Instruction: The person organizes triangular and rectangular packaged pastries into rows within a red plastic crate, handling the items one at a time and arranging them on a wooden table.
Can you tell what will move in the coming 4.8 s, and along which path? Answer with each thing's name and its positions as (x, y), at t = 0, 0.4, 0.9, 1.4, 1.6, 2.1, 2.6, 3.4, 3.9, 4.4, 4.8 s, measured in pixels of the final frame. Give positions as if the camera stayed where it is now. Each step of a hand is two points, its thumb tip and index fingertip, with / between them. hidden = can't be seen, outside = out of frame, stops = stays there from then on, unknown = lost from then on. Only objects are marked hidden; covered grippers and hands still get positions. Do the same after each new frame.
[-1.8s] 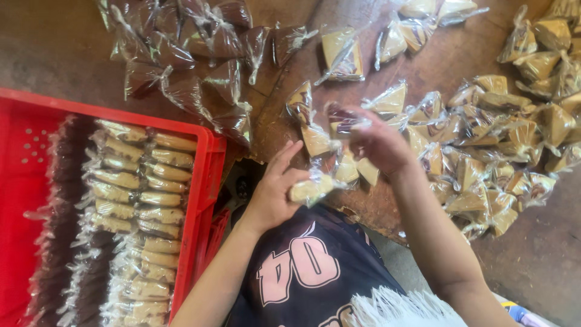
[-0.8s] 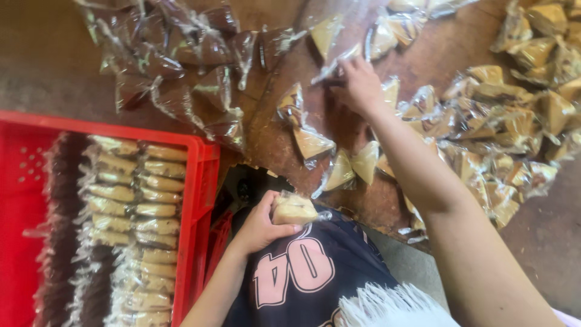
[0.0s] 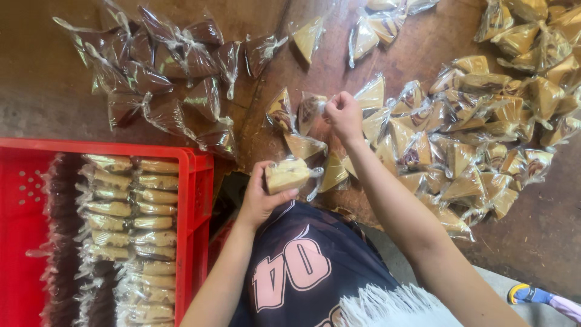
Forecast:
wrapped golden triangular pastry: (287, 180) (256, 184) (246, 206) (259, 225) (270, 232) (208, 268) outside (109, 324) (111, 313) (111, 311) hidden
wrapped marbled triangular pastry: (289, 168) (272, 176) (268, 203) (276, 220) (280, 221) (208, 252) outside hidden hidden hidden hidden
wrapped marbled triangular pastry: (311, 109) (314, 108) (276, 175) (289, 205) (297, 213) (200, 248) outside hidden hidden hidden hidden
wrapped marbled triangular pastry: hidden hidden hidden hidden (471, 97) (260, 98) (84, 315) (116, 288) (122, 289) (107, 276) hidden
left hand: (294, 192)/(278, 167) (262, 196)/(267, 166) (242, 203)/(262, 187) (257, 240)/(274, 182) (272, 251)/(283, 201) (215, 291)/(201, 243) outside (97, 303)/(61, 312) (111, 300)/(73, 307) (99, 301)/(74, 307) (93, 291)/(68, 292)
right hand: (328, 102)/(332, 104) (317, 120)/(305, 116) (310, 182)/(302, 191) (449, 102)/(472, 88) (457, 104)/(481, 92) (256, 116)/(260, 88) (86, 324)/(69, 310) (72, 309)/(71, 290) (78, 305)/(66, 289) (73, 278)/(67, 253) (82, 262)/(72, 241)

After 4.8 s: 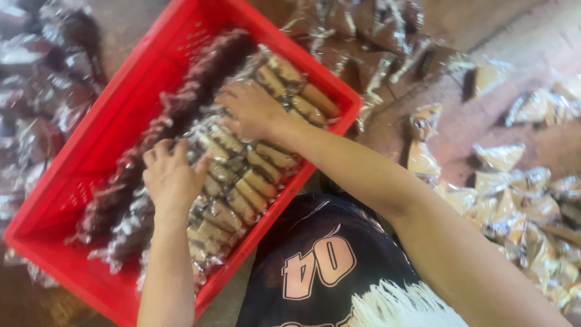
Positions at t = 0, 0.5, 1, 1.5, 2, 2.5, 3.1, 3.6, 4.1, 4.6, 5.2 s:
wrapped golden triangular pastry: hidden hidden (540, 199) (434, 186) (393, 179) (413, 214) (389, 225) (397, 208) (442, 227) (447, 247) (435, 253)
wrapped marbled triangular pastry: hidden hidden hidden outside (558, 208) (499, 213) (459, 219) (473, 199) (557, 220) (575, 250) (555, 253)
wrapped golden triangular pastry: hidden outside outside outside outside outside outside outside (565, 200) (484, 230) (512, 251)
left hand: (208, 153)/(184, 140) (195, 135)/(184, 139) (246, 118)/(240, 89) (435, 211)/(455, 174) (400, 191)/(395, 178) (413, 234)/(421, 207) (390, 239)/(395, 208) (402, 220)/(394, 196) (438, 236)/(450, 205) (438, 255)/(456, 226) (435, 262)/(445, 235)
right hand: (222, 123)/(220, 101) (467, 188)/(472, 172) (540, 210)/(559, 208) (446, 184)/(432, 186) (547, 214)/(546, 208) (453, 207)/(456, 203) (492, 207)/(507, 197) (554, 193)/(580, 193) (550, 206)/(540, 195) (428, 208)/(410, 213) (561, 264)/(572, 264)

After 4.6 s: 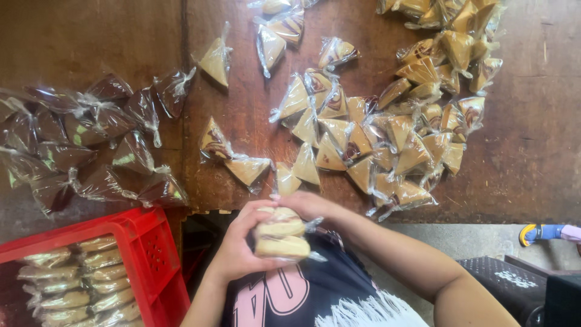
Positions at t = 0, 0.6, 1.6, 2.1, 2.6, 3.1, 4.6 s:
wrapped golden triangular pastry: (281, 247) (273, 267) outside outside outside outside hidden
wrapped marbled triangular pastry: (280, 229) (270, 248) outside outside outside outside hidden
wrapped golden triangular pastry: (281, 214) (281, 238) outside outside hidden hidden hidden
wrapped golden triangular pastry: hidden (433, 100) (177, 101) outside outside outside outside
left hand: (279, 263)/(275, 220) (268, 285)/(281, 230) outside outside outside outside outside
right hand: (277, 196)/(275, 210) (427, 102)/(436, 90) (207, 53)/(139, 72) outside outside outside outside

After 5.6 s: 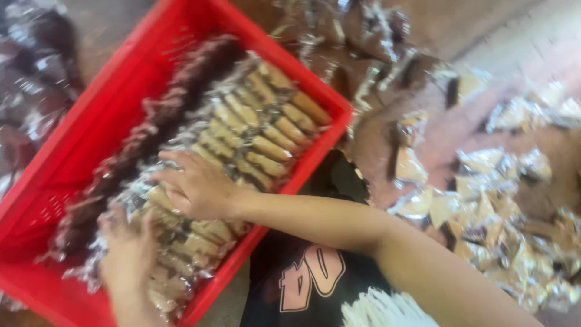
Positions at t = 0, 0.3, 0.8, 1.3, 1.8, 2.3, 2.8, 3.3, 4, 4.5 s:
wrapped marbled triangular pastry: (534, 165) (534, 165) (534, 165) (527, 162) (467, 199) (458, 207) (461, 205) (476, 224) (504, 241) (442, 184)
wrapped marbled triangular pastry: hidden hidden outside outside outside outside outside outside (531, 263) (500, 204)
left hand: (152, 215)/(111, 202) (189, 181)/(145, 138) (477, 252)/(504, 227) (468, 255)/(484, 232) (459, 195)/(451, 186) (450, 210)/(443, 198) (453, 210)/(445, 197) (466, 232)/(462, 214) (490, 244)/(487, 226) (432, 172)/(437, 180)
right hand: (178, 194)/(163, 175) (424, 190)/(419, 172) (501, 217)/(513, 211) (512, 168)/(518, 154) (508, 207)/(513, 190) outside/(573, 218) outside outside (450, 220)/(434, 223) outside

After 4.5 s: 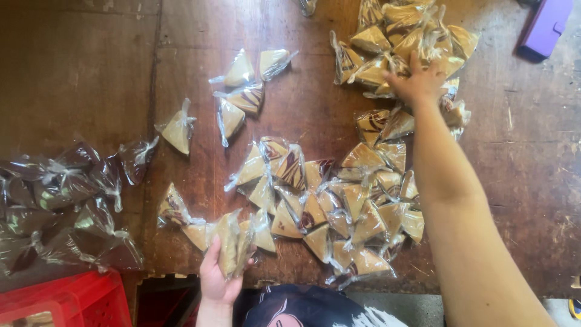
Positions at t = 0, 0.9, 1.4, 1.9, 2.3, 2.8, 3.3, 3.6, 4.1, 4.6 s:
wrapped marbled triangular pastry: (227, 241) (190, 286) (166, 309) outside outside outside outside outside outside hidden
wrapped marbled triangular pastry: (243, 243) (193, 309) (166, 316) outside outside outside outside outside outside hidden
wrapped golden triangular pastry: (413, 50) (304, 157) (196, 272) (224, 318) (232, 318) outside outside outside outside hidden
wrapped marbled triangular pastry: hidden hidden (315, 160) (332, 148) (318, 141) (249, 194) outside outside outside outside
left hand: (215, 238)/(235, 226) (209, 295)/(196, 261) (179, 318)/(191, 266) outside/(214, 303) outside/(227, 317) outside outside outside outside outside
right hand: (384, 71)/(415, 50) (310, 149)/(296, 139) (204, 276)/(205, 253) (331, 144)/(343, 133) (324, 129)/(334, 113) (276, 154)/(257, 155) outside outside outside outside

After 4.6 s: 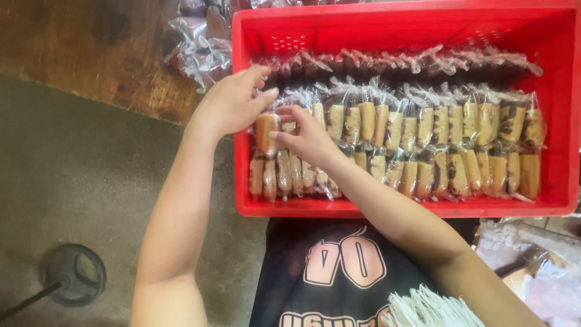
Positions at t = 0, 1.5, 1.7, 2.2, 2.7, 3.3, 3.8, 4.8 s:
left hand: (272, 93)/(265, 70) (375, 83)/(368, 83) (368, 81)/(362, 77) (365, 87)/(359, 80) (356, 79)/(340, 88) (355, 94)/(340, 101) (350, 89)/(334, 89) (445, 85)/(440, 72)
right hand: (275, 135)/(280, 113) (361, 133)/(361, 128) (372, 101)/(381, 87) (361, 114)/(371, 84) (371, 95)/(378, 87) (362, 96)/(372, 92) (366, 91)/(373, 91) (457, 69)/(455, 69)

